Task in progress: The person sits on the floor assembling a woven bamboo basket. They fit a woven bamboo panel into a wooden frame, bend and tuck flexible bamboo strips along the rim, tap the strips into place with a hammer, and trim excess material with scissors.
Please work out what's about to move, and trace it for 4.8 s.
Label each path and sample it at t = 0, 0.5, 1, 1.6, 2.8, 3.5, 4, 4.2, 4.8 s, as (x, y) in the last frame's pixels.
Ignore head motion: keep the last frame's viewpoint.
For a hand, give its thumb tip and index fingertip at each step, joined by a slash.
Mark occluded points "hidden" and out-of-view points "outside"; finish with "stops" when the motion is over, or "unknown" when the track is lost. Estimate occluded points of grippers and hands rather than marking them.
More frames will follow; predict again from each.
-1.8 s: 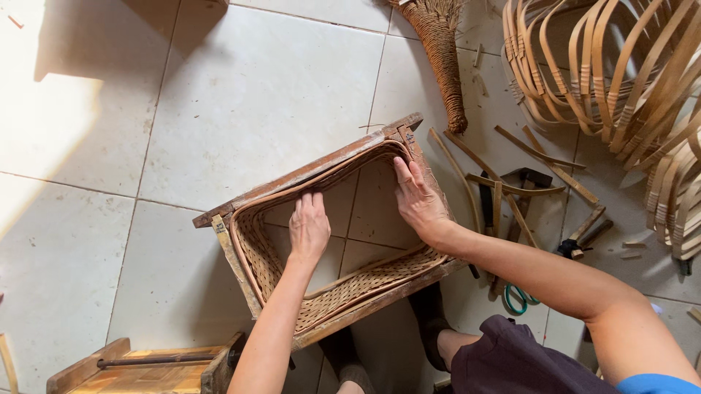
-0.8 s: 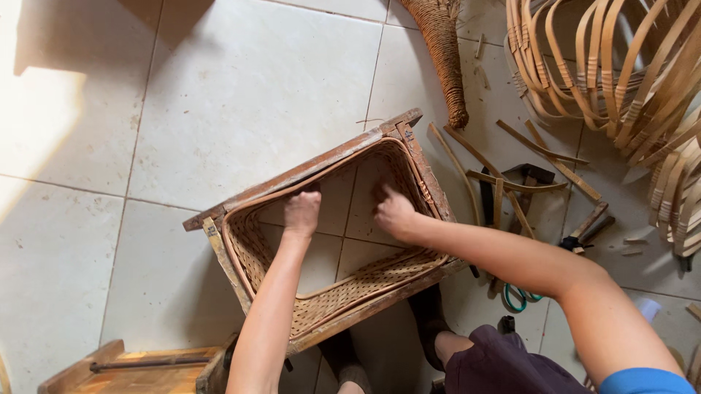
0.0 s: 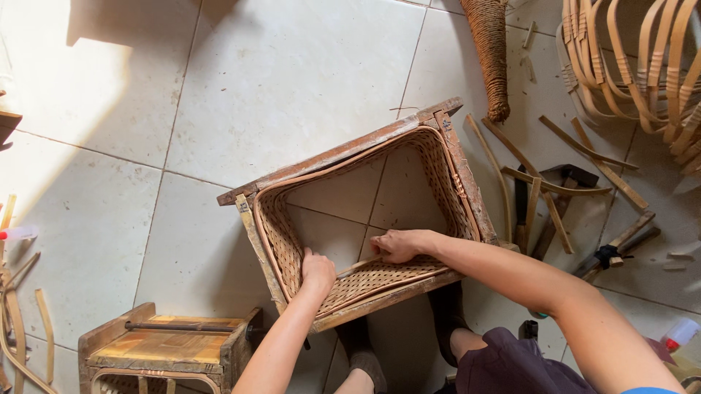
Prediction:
wooden-handled knife: (520, 208) (520, 208) (520, 208) (520, 208) (520, 208) (520, 208) (516, 246) (552, 234) (424, 264)
left hand: (328, 269)/(322, 269) (324, 271)/(323, 276) (371, 298)/(369, 284) (367, 293)/(366, 282) (310, 342)/(308, 309) (291, 342)/(291, 319) (297, 332)/(295, 306) (310, 323)/(308, 294) (323, 312)/(328, 293)
right hand: (384, 260)/(377, 253) (389, 259)/(379, 255) (387, 298)/(379, 284) (398, 288)/(375, 277) (371, 306)/(353, 294) (460, 226)/(455, 220) (510, 215)/(518, 193) (533, 209)/(538, 202) (355, 296)/(341, 283)

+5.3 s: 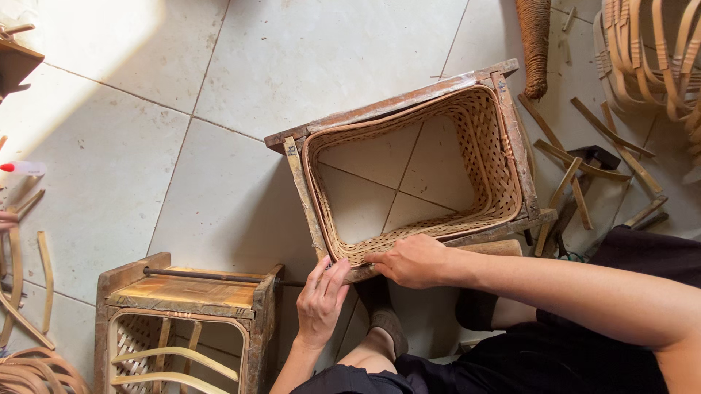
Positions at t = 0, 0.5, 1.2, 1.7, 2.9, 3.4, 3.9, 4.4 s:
wooden-handled knife: (444, 257) (444, 288) (481, 244) (428, 231) (246, 254) (580, 133) (509, 244) (517, 245)
left hand: (343, 285)/(348, 265) (344, 284)/(348, 258) (340, 284)/(343, 257) (322, 253)/(295, 231) (321, 265)/(297, 251) (357, 177)/(341, 139) (367, 142)/(351, 127) (388, 213)/(396, 180)
right hand: (377, 270)/(365, 256) (379, 282)/(368, 252) (394, 259)/(387, 236) (359, 249)/(358, 239) (278, 251)/(277, 244) (533, 99)/(537, 109) (485, 205)/(488, 205) outside

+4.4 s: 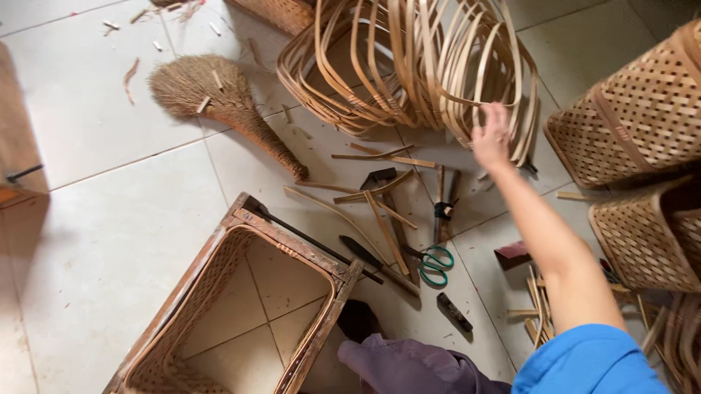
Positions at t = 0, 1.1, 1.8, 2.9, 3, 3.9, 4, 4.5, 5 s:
rectangular bamboo rim hoop: (482, 71) (383, 121) (232, 269) (241, 280) (244, 281) (241, 292) (232, 290) (246, 296) (243, 297)
left hand: (237, 344)/(230, 310) (299, 301)/(254, 262) outside/(161, 392) outside outside outside stops
right hand: (477, 125)/(479, 102) (339, 173)/(345, 172) (311, 318)/(273, 333) (290, 339)/(279, 345) (291, 343)/(282, 348) (261, 203)/(272, 193) (249, 198)/(261, 194) (278, 201)/(280, 199) (356, 270)/(309, 251)

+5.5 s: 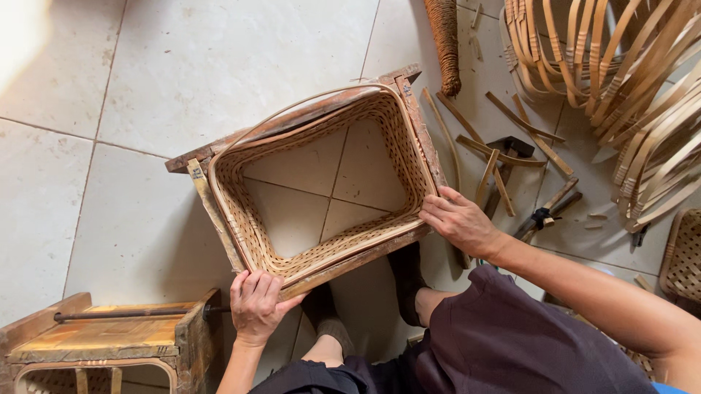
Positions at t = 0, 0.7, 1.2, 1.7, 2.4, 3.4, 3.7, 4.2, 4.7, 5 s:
rectangular bamboo rim hoop: (321, 184) (328, 166) (327, 166) (329, 161) (329, 164) (329, 186) (332, 191) (335, 188) (329, 188) (325, 191)
left hand: (303, 293)/(278, 278) (306, 275)/(281, 264) (306, 276)/(281, 265) (306, 260)/(282, 249) (309, 265)/(285, 252) (227, 188)/(210, 190) (231, 190)/(206, 195) (233, 189)/(205, 195) (261, 172)/(246, 149) (309, 148)/(311, 113)
right hand: (437, 222)/(423, 211) (354, 236)/(351, 230) (400, 235)/(387, 205) (437, 197)/(422, 187) (432, 211)/(430, 188) (308, 150)/(307, 146) (314, 160)/(313, 156) (314, 160)/(314, 156) (308, 147)/(306, 141) (334, 152)/(317, 138)

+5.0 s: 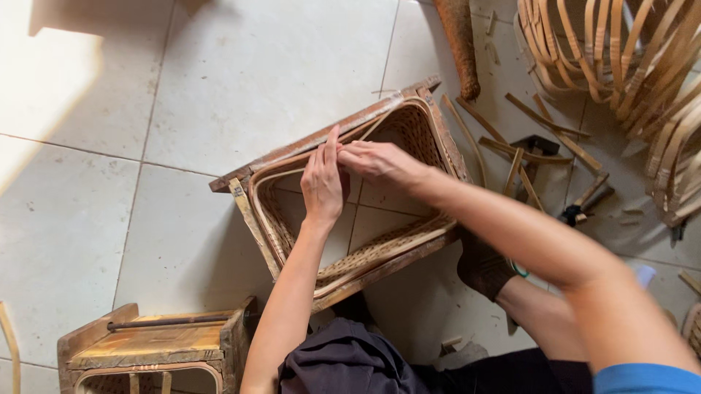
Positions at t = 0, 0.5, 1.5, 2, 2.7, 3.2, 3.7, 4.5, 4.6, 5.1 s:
rectangular bamboo rim hoop: (350, 198) (356, 197) (348, 198) (345, 199) (350, 194) (350, 198) (351, 206) (360, 204) (361, 203) (356, 212)
left hand: (333, 159)/(334, 124) (353, 141)/(360, 132) (362, 157)/(360, 154) (359, 165)/(357, 166) (355, 155)/(354, 149) (352, 156)/(350, 152) (251, 206)/(233, 202) (259, 209)/(238, 216) (259, 208)/(239, 215) (353, 169)/(319, 126)
right hand: (357, 160)/(341, 147) (447, 160)/(459, 139) (449, 141)/(449, 137) (439, 140)/(444, 142) (484, 164)/(487, 156) (464, 223)/(448, 207) (324, 178)/(311, 163) (328, 183)/(322, 178) (323, 180)/(316, 174) (365, 283)/(368, 268)

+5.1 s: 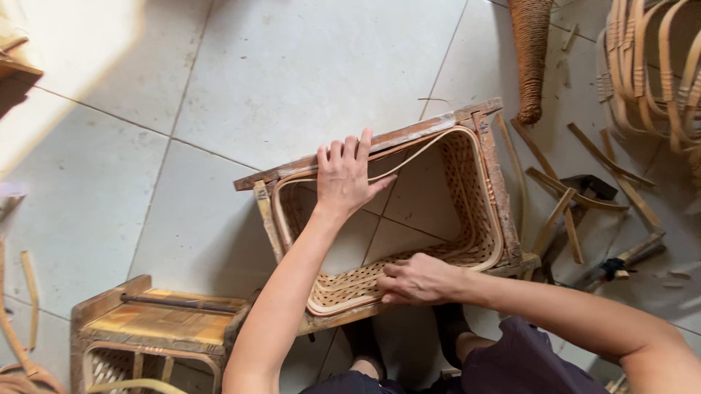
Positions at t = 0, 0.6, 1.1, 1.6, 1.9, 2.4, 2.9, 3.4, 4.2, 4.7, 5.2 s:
rectangular bamboo rim hoop: (386, 224) (385, 233) (382, 236) (380, 237) (372, 238) (380, 238) (381, 231) (381, 227) (382, 208) stops
hammer: (573, 216) (573, 216) (573, 216) (573, 216) (573, 216) (567, 225) (604, 217) (552, 169) (524, 160) (340, 166) (338, 197)
left hand: (390, 179)/(362, 128) (394, 184)/(359, 147) (391, 183)/(357, 155) (384, 182)/(354, 157) (368, 179)/(341, 157) (352, 185)/(362, 170) (344, 181)/(351, 163) (341, 167)/(360, 154) (327, 181)/(322, 157) (311, 263)/(289, 233) (328, 279)/(290, 233)
right hand: (382, 299)/(387, 282) (377, 313)/(381, 297) (367, 306)/(374, 293) (365, 306)/(371, 293) (366, 303)/(370, 289) (558, 216)/(573, 218) (587, 206)/(612, 203) (507, 157)/(516, 144) (495, 152)/(502, 137) (333, 155)/(304, 142) (325, 191)/(305, 174)

